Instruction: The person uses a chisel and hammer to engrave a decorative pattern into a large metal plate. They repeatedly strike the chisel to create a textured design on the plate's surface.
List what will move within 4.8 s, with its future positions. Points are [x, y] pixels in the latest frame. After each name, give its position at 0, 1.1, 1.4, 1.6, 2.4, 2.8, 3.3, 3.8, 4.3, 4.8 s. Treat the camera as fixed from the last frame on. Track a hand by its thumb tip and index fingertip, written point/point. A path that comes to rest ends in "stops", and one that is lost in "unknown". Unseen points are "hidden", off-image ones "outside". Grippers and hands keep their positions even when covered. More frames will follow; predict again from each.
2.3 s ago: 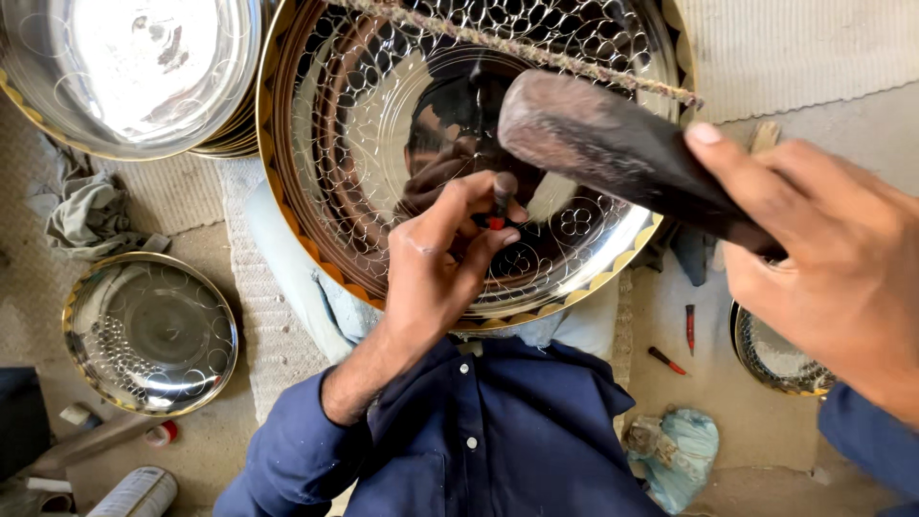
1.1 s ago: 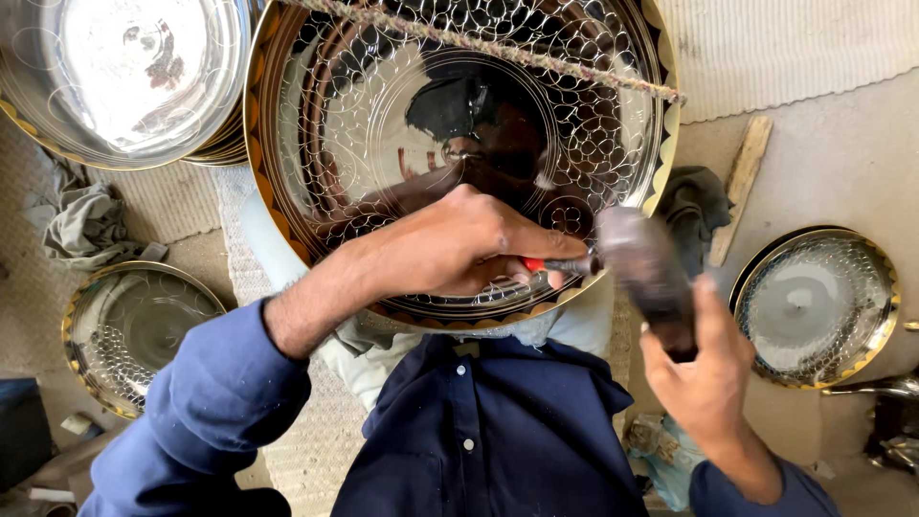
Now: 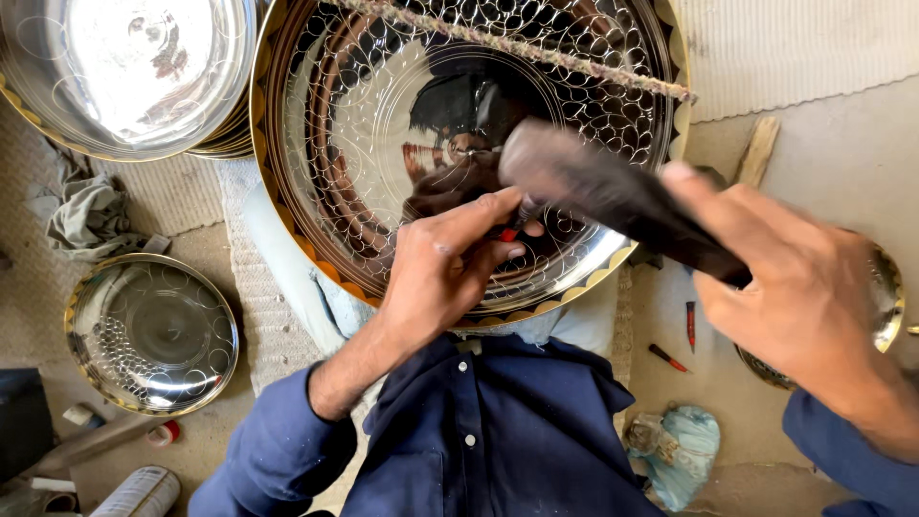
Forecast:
dark wooden mallet: [625, 201] [669, 293] [821, 187] [609, 193] [724, 283] [710, 293] [806, 378] [700, 211] [587, 203] [712, 163]
small metal chisel with red band: [515, 225] [533, 227] [505, 228] [489, 230] [497, 225] [540, 255] [551, 273] [520, 237] [476, 238] [501, 231]
left hand: [504, 239]/[526, 185] [517, 239]/[560, 206] [493, 240]/[518, 194] [491, 244]/[498, 199] [509, 247]/[510, 199] [529, 275]/[570, 231] [539, 293]/[590, 253] [496, 253]/[537, 200] [491, 251]/[481, 199] [504, 253]/[503, 198]
right hand: [698, 272]/[692, 177] [665, 329]/[717, 291] [705, 273]/[785, 207] [691, 253]/[650, 167] [616, 287]/[661, 257] [628, 346]/[661, 327] [699, 357]/[843, 342] [687, 300]/[709, 216] [716, 257]/[633, 175] [710, 245]/[788, 141]

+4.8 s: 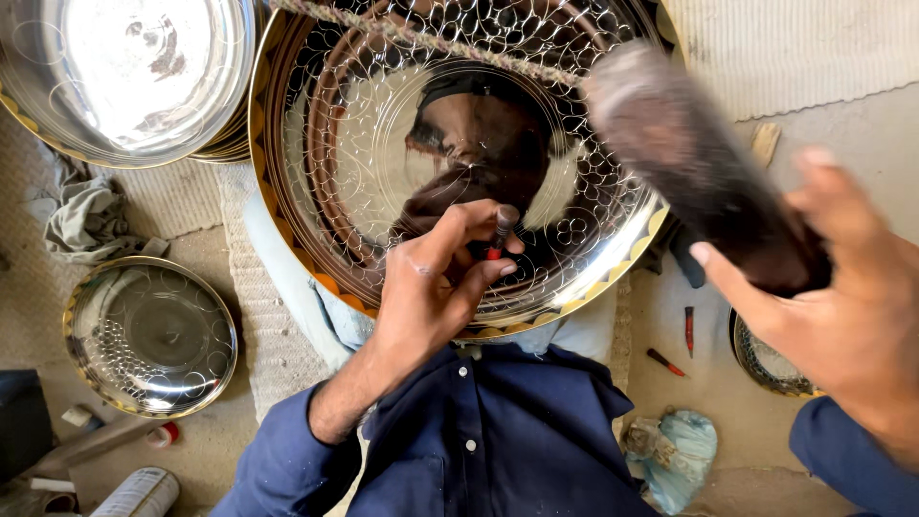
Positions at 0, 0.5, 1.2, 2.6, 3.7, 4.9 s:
dark wooden mallet: [711, 175] [642, 250] [708, 393] [681, 251] [689, 209] [658, 368]
small metal chisel with red band: [498, 241] [533, 257] [555, 320] [529, 268] [516, 249] [552, 334]
left hand: [502, 263]/[500, 209] [520, 279]/[553, 226] [525, 327]/[592, 319] [499, 286]/[546, 242] [511, 277]/[523, 222] [519, 341]/[590, 330]
right hand: [709, 257]/[788, 154] [677, 310]/[715, 225] [636, 371]/[678, 368] [670, 332]/[683, 246] [724, 276]/[757, 200] [644, 375]/[710, 368]

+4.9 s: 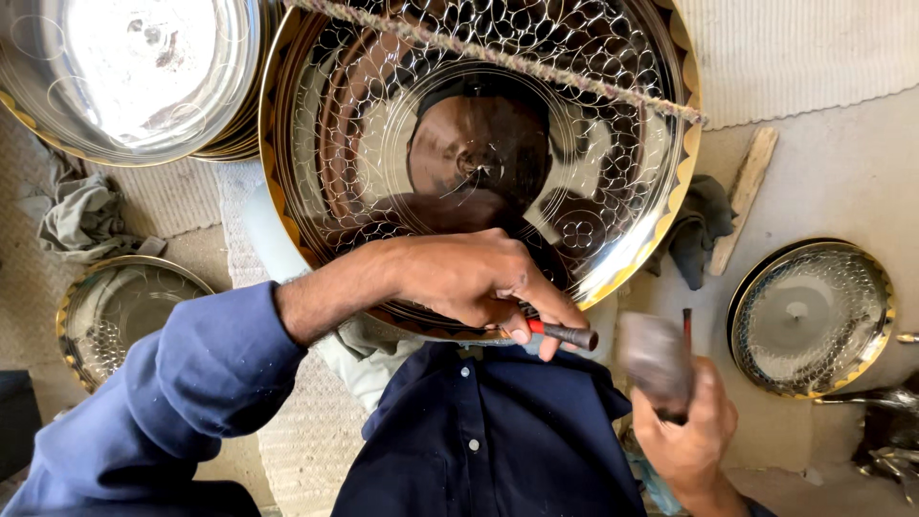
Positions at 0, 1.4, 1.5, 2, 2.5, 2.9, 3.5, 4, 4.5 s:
dark wooden mallet: [659, 368] [808, 290] [794, 276] [621, 211] [653, 219] [718, 245] [653, 282] [667, 278] [658, 231]
small metal chisel with red band: [554, 332] [534, 267] [532, 268] [485, 243] [515, 252] [531, 263] [543, 273] [508, 253] [505, 250]
left hand: [521, 339]/[592, 328] [508, 289]/[557, 233] [504, 289]/[555, 235] [488, 271]/[484, 216] [514, 283]/[524, 227] [511, 285]/[558, 235] [522, 299]/[564, 244] [500, 284]/[522, 225] [487, 281]/[513, 225]
right hand: [644, 374]/[711, 368] [711, 329]/[851, 276] [691, 324]/[767, 274] [704, 283]/[644, 196] [680, 285]/[702, 197] [701, 327]/[751, 251] [678, 334]/[710, 259] [674, 329]/[710, 264] [679, 314]/[694, 227]

